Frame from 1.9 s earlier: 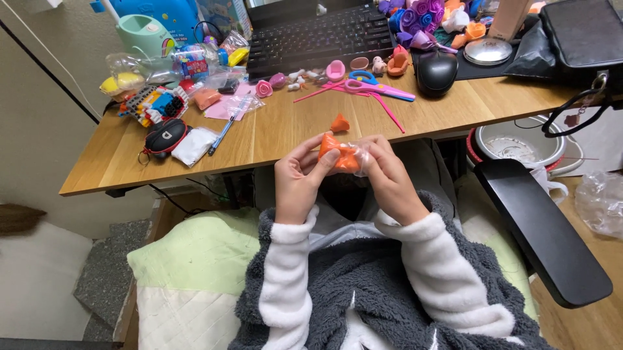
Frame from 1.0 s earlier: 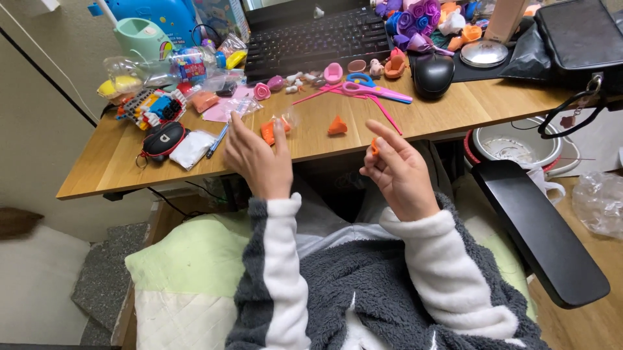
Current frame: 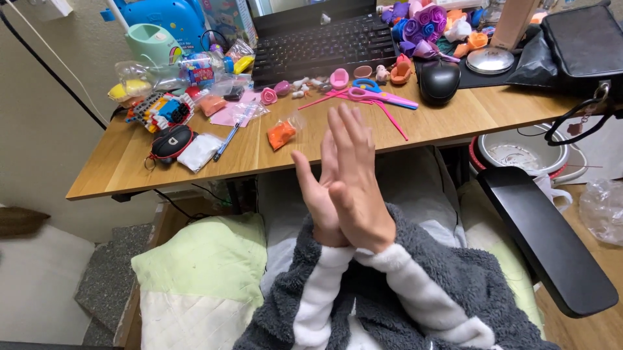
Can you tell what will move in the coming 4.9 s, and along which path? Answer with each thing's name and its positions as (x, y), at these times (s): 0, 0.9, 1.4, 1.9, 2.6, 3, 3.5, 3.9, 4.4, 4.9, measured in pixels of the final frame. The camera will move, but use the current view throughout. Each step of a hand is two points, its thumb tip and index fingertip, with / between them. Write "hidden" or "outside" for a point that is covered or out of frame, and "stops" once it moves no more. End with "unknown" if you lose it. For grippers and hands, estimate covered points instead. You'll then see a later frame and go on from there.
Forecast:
left hand: (330, 153)/(344, 125) (297, 162)/(321, 98) (306, 150)/(317, 103) (319, 152)/(350, 119) (321, 152)/(341, 125) (307, 109)/(338, 78) (294, 112)/(351, 83) (289, 121)/(343, 92) (275, 124)/(325, 100) (290, 142)/(311, 104)
right hand: (332, 191)/(332, 110) (364, 199)/(355, 103) (366, 195)/(358, 106) (347, 174)/(353, 101) (336, 187)/(329, 120) (317, 133)/(321, 75) (312, 132)/(317, 80) (306, 146)/(314, 98) (301, 171)/(304, 109) (304, 158)/(310, 98)

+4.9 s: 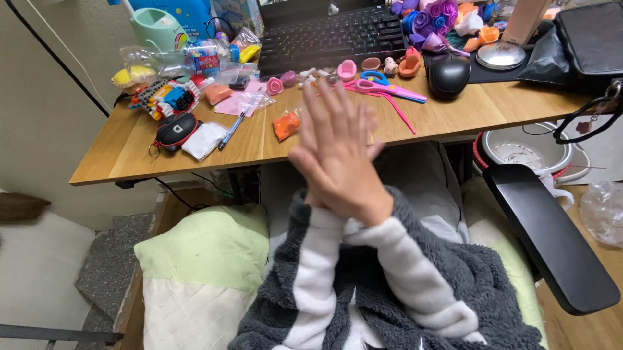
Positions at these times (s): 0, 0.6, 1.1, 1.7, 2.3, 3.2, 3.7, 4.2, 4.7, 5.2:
small orange clay ball: hidden hidden hidden (335, 163) (328, 166) hidden hidden hidden hidden (337, 177)
left hand: (298, 132)/(320, 95) (298, 104)/(352, 85) (310, 116)/(351, 84) (319, 123)/(341, 99) (298, 119)/(326, 96) (308, 126)/(328, 103) (307, 135)/(320, 107) (326, 128)/(362, 96) (339, 136)/(373, 121) (309, 133)/(342, 110)
right hand: (313, 149)/(320, 87) (354, 109)/(363, 51) (298, 154)/(303, 97) (347, 148)/(341, 141) (331, 168)/(328, 159) (325, 140)/(334, 84) (331, 153)/(338, 87) (316, 142)/(322, 78) (338, 131)/(335, 90) (335, 183)/(332, 163)

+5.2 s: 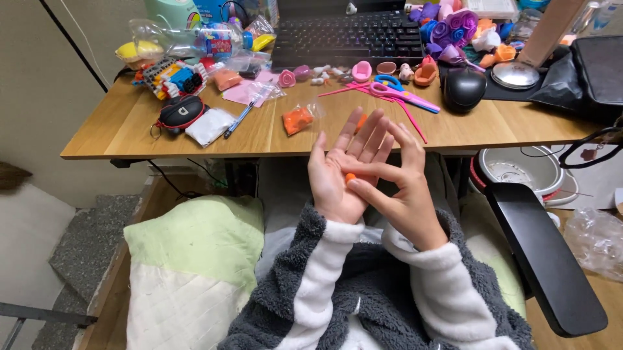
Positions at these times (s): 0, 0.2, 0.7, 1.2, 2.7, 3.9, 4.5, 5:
small orange clay ball: (349, 178) (362, 166) (387, 156) (388, 153) (386, 159) (384, 159) (383, 156) (381, 154)
left hand: (325, 130)/(361, 111) (325, 129)/(358, 112) (381, 162)/(384, 135) (384, 161)/(382, 142) (385, 167)/(379, 138) (381, 169)/(375, 132) (380, 169)/(373, 131) (375, 170)/(372, 132)
right hand: (348, 184)/(348, 164) (363, 172)/(358, 158) (391, 159)/(383, 153) (392, 157)/(386, 149) (390, 158)/(383, 149) (386, 159)/(383, 150) stops

